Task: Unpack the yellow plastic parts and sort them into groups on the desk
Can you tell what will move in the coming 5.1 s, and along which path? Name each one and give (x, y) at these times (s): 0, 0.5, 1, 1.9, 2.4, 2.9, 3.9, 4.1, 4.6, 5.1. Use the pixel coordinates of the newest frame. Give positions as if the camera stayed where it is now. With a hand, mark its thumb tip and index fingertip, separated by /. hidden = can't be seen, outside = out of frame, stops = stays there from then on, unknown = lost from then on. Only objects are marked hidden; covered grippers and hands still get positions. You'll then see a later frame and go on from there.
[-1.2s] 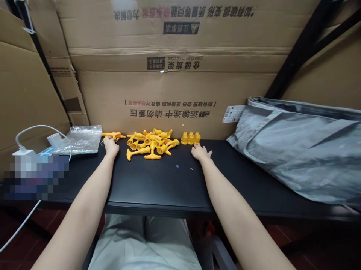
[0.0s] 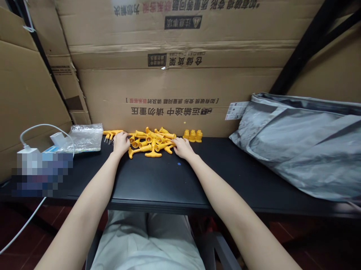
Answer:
yellow T-handle corkscrew: (131, 153) (131, 153) (137, 149) (144, 140) (146, 143) stops
yellow bell-shaped corkscrew sleeve: (146, 149) (146, 149) (146, 148) (158, 141) (158, 142) (159, 142) (158, 142) (159, 142) (159, 142) (162, 141)
left hand: (126, 138)/(131, 137) (133, 140)/(137, 139) (138, 150)/(138, 151) (147, 142)/(149, 136) (147, 145)/(149, 140) (147, 145)/(149, 139) (149, 149)/(149, 144) stops
right hand: (175, 146)/(170, 142) (173, 143)/(170, 142) (172, 142)/(170, 141) (160, 145)/(156, 139) (162, 142)/(158, 142) (161, 145)/(157, 143) (163, 142)/(158, 142) (162, 146)/(159, 143) (162, 146)/(159, 143) (168, 144)/(162, 141)

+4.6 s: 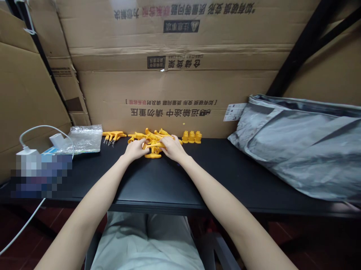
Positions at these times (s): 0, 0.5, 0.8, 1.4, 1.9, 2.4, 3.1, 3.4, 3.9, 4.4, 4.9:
yellow T-handle corkscrew: (144, 145) (145, 145) (141, 145) (140, 144) (131, 137) (120, 132) (114, 136) stops
yellow bell-shaped corkscrew sleeve: (159, 143) (162, 142) (182, 135) (187, 141) stops
yellow T-handle corkscrew: hidden hidden hidden hidden hidden hidden (172, 144) (172, 144) (171, 145) (163, 136) (158, 139)
yellow bell-shaped corkscrew sleeve: (158, 150) (158, 150) (158, 150) (158, 150) (158, 150) (158, 150) (158, 150) (158, 150) (158, 150) (163, 154) (164, 157)
left hand: (147, 149)/(147, 144) (148, 149)/(147, 144) (143, 147)/(144, 145) (142, 146)/(143, 144) (134, 140)/(135, 137) (126, 133)/(120, 128) (118, 140)/(115, 136) (116, 141)/(115, 137) (126, 138)/(129, 133) (151, 143)/(157, 134) (156, 146)/(162, 140)
right hand: (162, 147)/(159, 144) (167, 145)/(162, 142) (179, 137)/(181, 136) (188, 145)/(188, 145) (185, 146)/(183, 147) (184, 146)/(182, 147) (183, 146)/(181, 147) (183, 142)/(180, 142) (171, 145)/(169, 144) (167, 136)/(162, 135) (162, 137)/(160, 136)

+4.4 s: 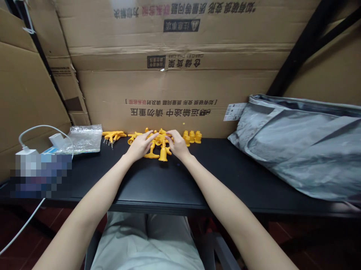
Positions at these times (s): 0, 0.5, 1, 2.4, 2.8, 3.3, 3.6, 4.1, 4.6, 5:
yellow T-handle corkscrew: (162, 136) (158, 138) (154, 141) (148, 141) stops
yellow bell-shaped corkscrew sleeve: (163, 154) (164, 157) (166, 156) (160, 144) stops
left hand: (151, 143)/(157, 134) (156, 146)/(162, 140) (153, 148)/(158, 142) (149, 146)/(149, 140) stops
right hand: (167, 136)/(162, 135) (162, 137)/(160, 136) (159, 139)/(157, 136) (162, 146)/(159, 143) (159, 146)/(158, 142) (161, 147)/(159, 142) (161, 147)/(158, 144) (161, 146)/(159, 143) (162, 145)/(159, 142) (159, 147)/(156, 143)

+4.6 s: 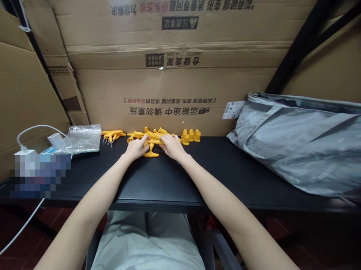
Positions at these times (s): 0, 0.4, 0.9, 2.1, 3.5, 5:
yellow T-handle corkscrew: (147, 140) (146, 141) (143, 141) (132, 137) (109, 132) (105, 138)
yellow bell-shaped corkscrew sleeve: (159, 142) (159, 142) (163, 139) (193, 140) (191, 138) hidden
yellow T-handle corkscrew: hidden hidden (165, 149) (165, 149) (165, 149) (153, 134)
yellow bell-shaped corkscrew sleeve: (177, 142) (177, 142) (177, 142) (177, 142) (177, 142) (168, 133)
left hand: (148, 145)/(147, 139) (146, 145)/(146, 139) (145, 144)/(144, 139) (135, 141)/(137, 140) (113, 145)/(112, 133) (149, 138)/(150, 128)
right hand: (161, 144)/(158, 141) (158, 146)/(156, 142) (166, 141)/(162, 138) (194, 145)/(192, 144) (191, 140)/(189, 139) (172, 136)/(167, 132)

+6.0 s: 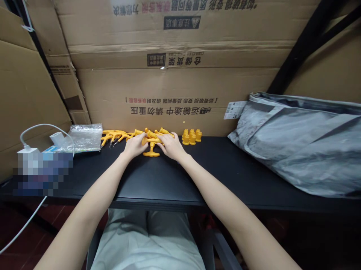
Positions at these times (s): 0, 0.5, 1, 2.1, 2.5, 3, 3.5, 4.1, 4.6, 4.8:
yellow T-handle corkscrew: (146, 140) (147, 140) (146, 141) (130, 134) (119, 131) (115, 125) (112, 132) stops
yellow bell-shaped corkscrew sleeve: (159, 140) (158, 141) (158, 142) (202, 139) (200, 139) stops
left hand: (146, 143)/(147, 137) (147, 144)/(147, 138) (147, 145)/(148, 139) (133, 139)/(136, 133) (128, 136)/(130, 131) (118, 134)/(119, 129) (117, 141)/(119, 136) (122, 138)/(125, 135) (156, 157)/(156, 146) (156, 154)/(156, 142)
right hand: (158, 143)/(157, 138) (159, 144)/(156, 140) (159, 145)/(157, 143) (199, 141)/(202, 139) (200, 143)/(203, 139) (200, 143)/(202, 141) (201, 138)/(200, 137) (163, 145)/(159, 137) (162, 146)/(158, 143) (164, 142)/(159, 135)

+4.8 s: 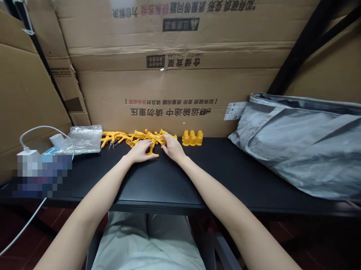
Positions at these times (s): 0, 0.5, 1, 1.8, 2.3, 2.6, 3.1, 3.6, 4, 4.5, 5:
yellow T-handle corkscrew: (152, 137) (147, 132) (146, 138) (147, 140) (148, 140) (146, 140) (143, 141) (130, 136) (127, 131) (120, 133) (120, 128)
yellow bell-shaped corkscrew sleeve: (162, 140) (162, 137) (158, 143) (159, 141) (159, 141) (159, 141) (168, 138) (208, 136) (207, 142) (192, 144) (187, 143)
left hand: (156, 156)/(155, 143) (149, 141)/(150, 131) (144, 142)/(148, 136) (149, 144)/(151, 138) (149, 145)/(151, 139) (148, 145)/(150, 140) (145, 144)/(145, 139) (134, 139)/(136, 136) (135, 138)/(132, 129) (132, 133)/(125, 127) (123, 134)/(123, 129)
right hand: (163, 144)/(159, 136) (160, 138)/(161, 132) (156, 147)/(153, 142) (161, 141)/(158, 140) (161, 143)/(159, 142) (160, 145)/(157, 141) (170, 140)/(168, 137) (204, 134)/(208, 135) (204, 141)/(208, 140) (190, 140)/(192, 142) (186, 144)/(188, 141)

